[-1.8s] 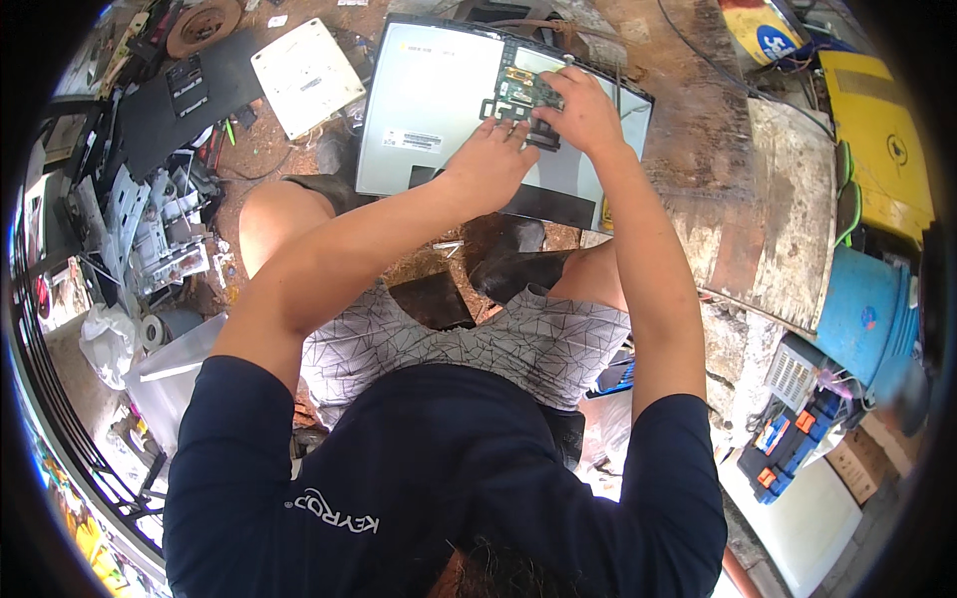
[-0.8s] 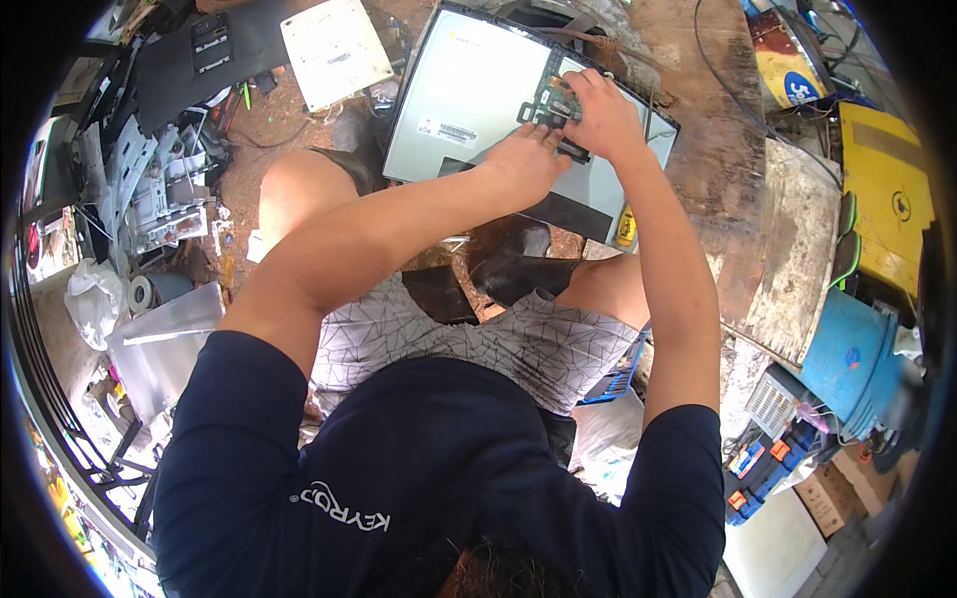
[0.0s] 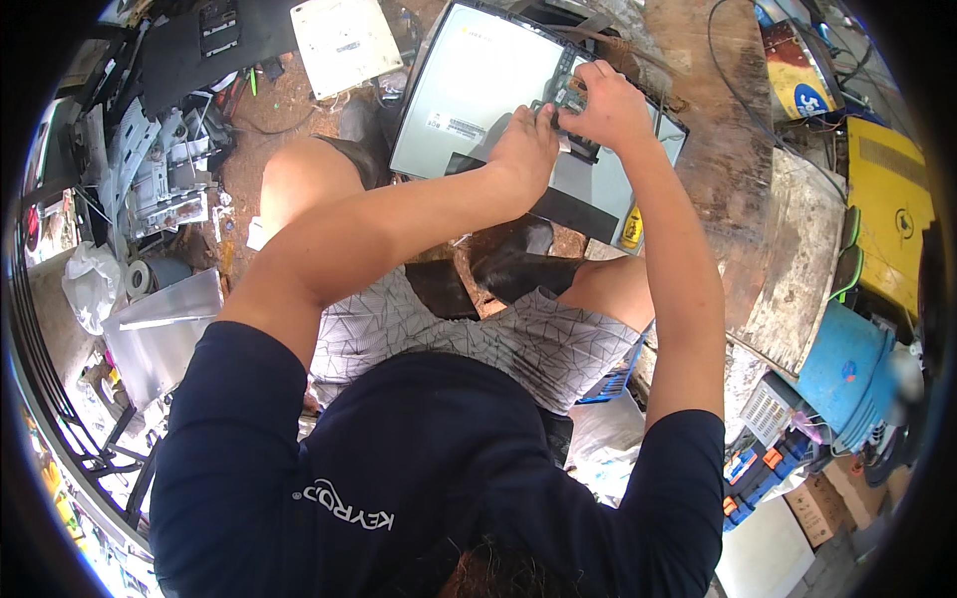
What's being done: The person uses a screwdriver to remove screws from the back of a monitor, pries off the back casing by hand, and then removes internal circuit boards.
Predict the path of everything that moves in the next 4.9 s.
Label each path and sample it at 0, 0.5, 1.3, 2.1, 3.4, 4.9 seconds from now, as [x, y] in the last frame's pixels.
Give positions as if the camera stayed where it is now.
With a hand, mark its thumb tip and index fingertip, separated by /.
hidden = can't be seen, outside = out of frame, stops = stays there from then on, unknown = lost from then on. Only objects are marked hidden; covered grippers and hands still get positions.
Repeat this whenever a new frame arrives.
LCD monitor panel: [529, 120] [529, 120] [529, 120] [529, 120] [554, 125] [544, 124]
small green circuit board: [568, 96] [634, 122] [680, 154] [594, 153] hidden hidden
black plastic bracket frame: [562, 108] [578, 107] [580, 98] [580, 98] [580, 98] [548, 109]
left hand: [524, 186]/[548, 123] [531, 193]/[551, 132] [610, 164]/[594, 112] [590, 65]/[642, 144] [507, 142]/[516, 110] [508, 245]/[537, 196]
right hand: [564, 108]/[579, 75] [640, 136]/[657, 104] [674, 189]/[710, 169] [605, 219]/[665, 182] [521, 395]/[526, 386] [529, 76]/[578, 57]

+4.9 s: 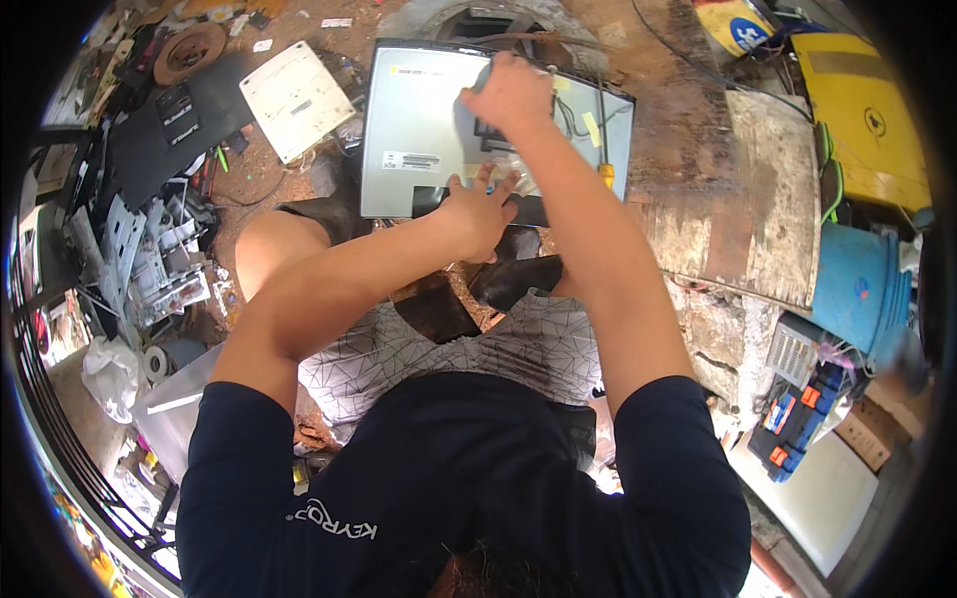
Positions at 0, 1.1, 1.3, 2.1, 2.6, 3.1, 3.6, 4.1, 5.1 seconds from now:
black plastic bracket frame: [495, 120] [500, 111] [501, 113] [518, 113] [675, 3] [576, 74] outside hidden hidden
left hand: [489, 258]/[506, 204] [459, 102]/[459, 74] [474, 117]/[472, 68] unknown
right hand: [469, 93]/[511, 61] [486, 81]/[517, 65] [490, 75]/[515, 72] [490, 71]/[517, 69] outside [659, 76]/[647, 67] [602, 166]/[596, 154] [574, 217]/[575, 199] [586, 193]/[609, 170]

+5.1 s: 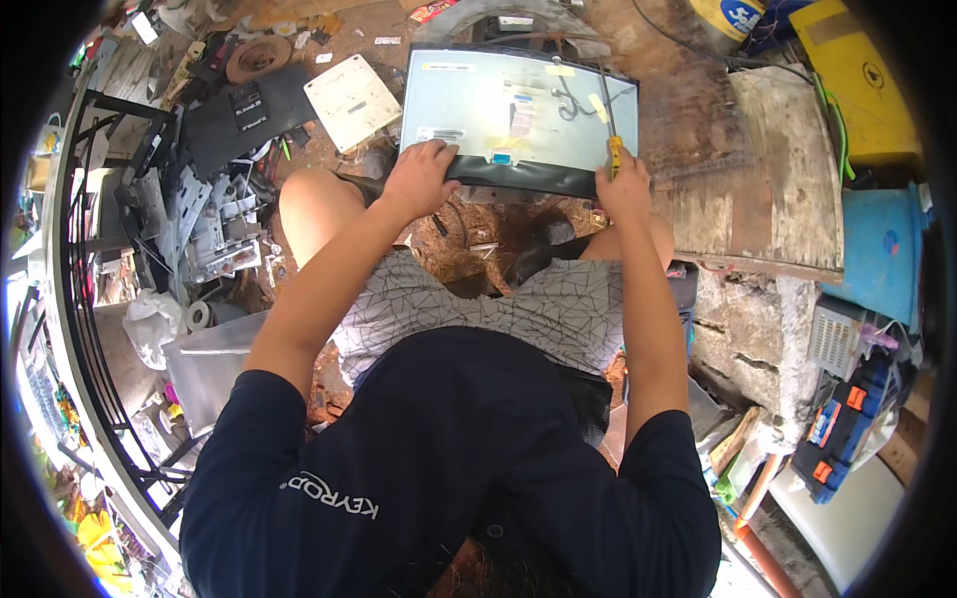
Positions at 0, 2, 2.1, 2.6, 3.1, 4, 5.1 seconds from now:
yellow-handled screwdriver: [615, 142] [608, 158] [605, 160] [603, 153] [597, 144] [576, 149] [616, 155]
left hand: [455, 180]/[452, 144] [450, 164]/[426, 114] [447, 162]/[427, 114] unknown
right hand: [601, 167]/[621, 147] [636, 169]/[620, 155] [626, 168]/[614, 158] [598, 159]/[615, 149] [595, 148]/[604, 143] [572, 154]/[588, 154] [614, 159]/[630, 162]

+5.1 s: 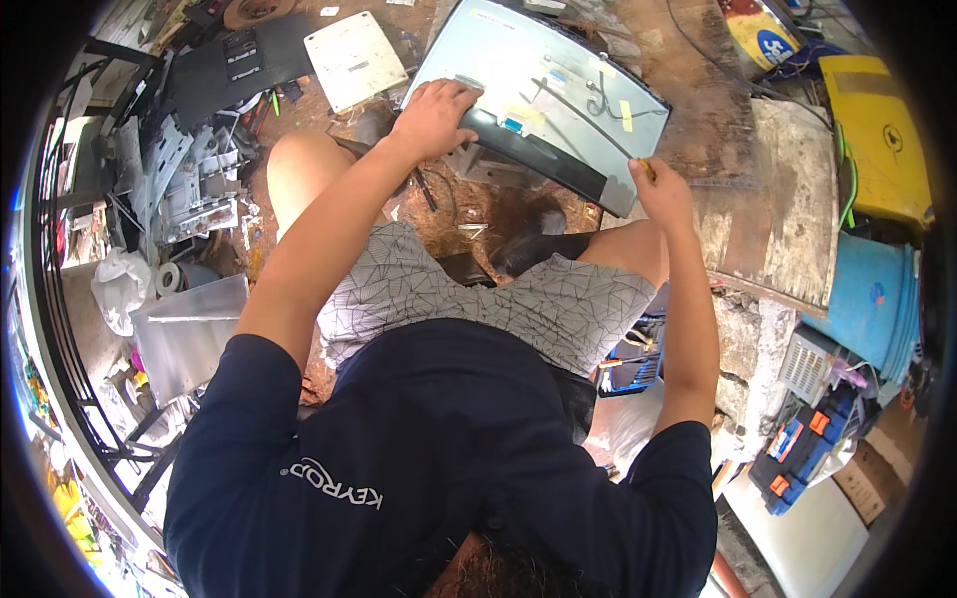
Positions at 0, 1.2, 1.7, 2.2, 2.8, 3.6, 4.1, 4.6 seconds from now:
yellow-handled screwdriver: [634, 160] [608, 119] [605, 119] [685, 232] [671, 224] [661, 245] [639, 226] [665, 225]
left hand: [470, 134]/[477, 91] [486, 133]/[485, 129] [494, 145]/[496, 126] [495, 146]/[490, 122] [514, 152]/[509, 123] [508, 151]/[507, 115] [515, 150]/[513, 112] [514, 151]/[516, 117]
right hand: [631, 163]/[644, 168] [522, 156]/[521, 136] [614, 142]/[629, 121] [694, 250]/[697, 233] [679, 246]/[684, 234] [669, 255]/[667, 247] [661, 251]/[656, 243] [676, 237]/[675, 231]

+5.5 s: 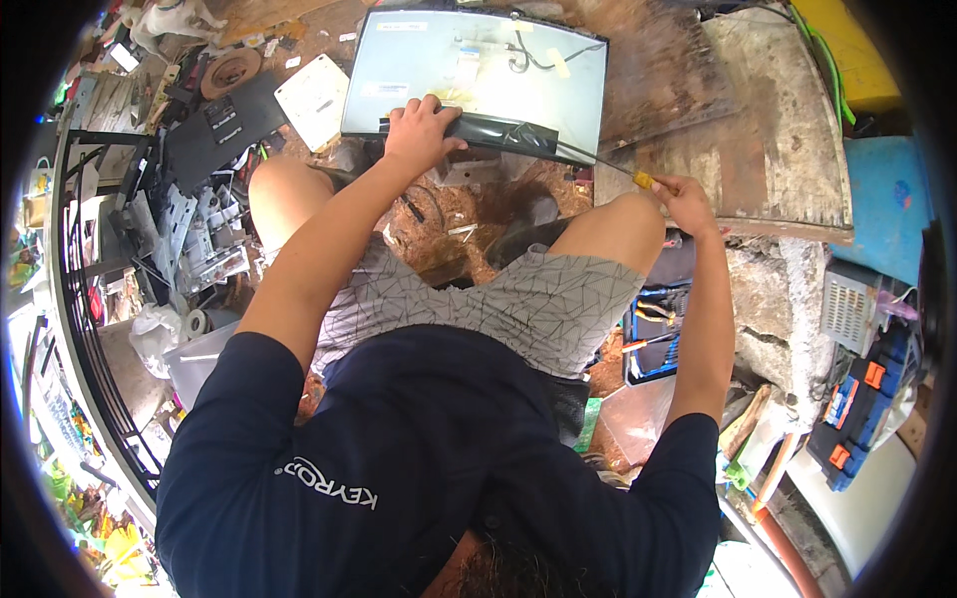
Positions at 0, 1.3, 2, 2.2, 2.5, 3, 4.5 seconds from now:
yellow-handled screwdriver: [636, 176] [608, 157] [607, 153] [609, 154] [616, 147] [609, 147] [602, 147]
left hand: [461, 145]/[455, 110] [463, 144]/[456, 109] [442, 139]/[435, 105] [442, 140]/[433, 107] [442, 137]/[429, 100] stops
right hand: [650, 183]/[651, 176] [625, 162]/[626, 157] [622, 159]/[621, 150] [621, 159]/[620, 149] [627, 153]/[626, 145] [620, 151]/[618, 144] [613, 153]/[612, 141]

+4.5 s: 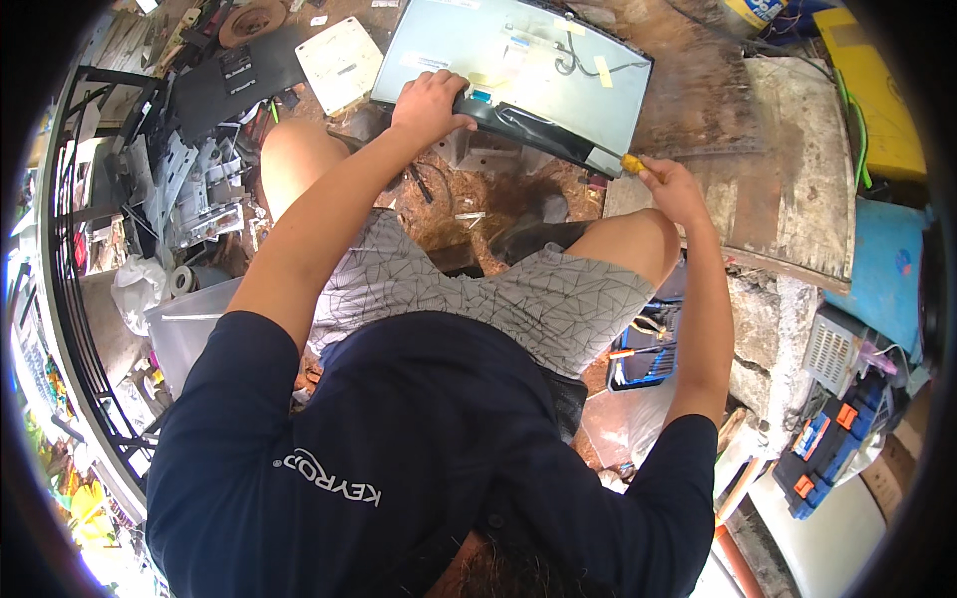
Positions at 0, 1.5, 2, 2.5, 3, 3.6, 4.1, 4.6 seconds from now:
yellow-handled screwdriver: [627, 161] [615, 89] [594, 70] stops
black film cover strip: [513, 123] [501, 146] stops
white ribbon cable with blue tip: [508, 66] [508, 66] [508, 66] [488, 93] [490, 97] [490, 96] [498, 87] [498, 91]
left hand: [471, 124]/[462, 84] [467, 161]/[472, 119] [475, 183]/[474, 120] [476, 197]/[478, 126] [473, 201]/[478, 129] [473, 199]/[476, 129] [478, 196]/[473, 130] [482, 195]/[471, 134]
right hand: [640, 171]/[641, 159] [617, 110]/[637, 86] [519, 97]/[484, 85] [515, 101]/[491, 90] [514, 102]/[493, 95] [518, 104]/[495, 100] [516, 81]/[510, 59] [500, 97]/[505, 81]

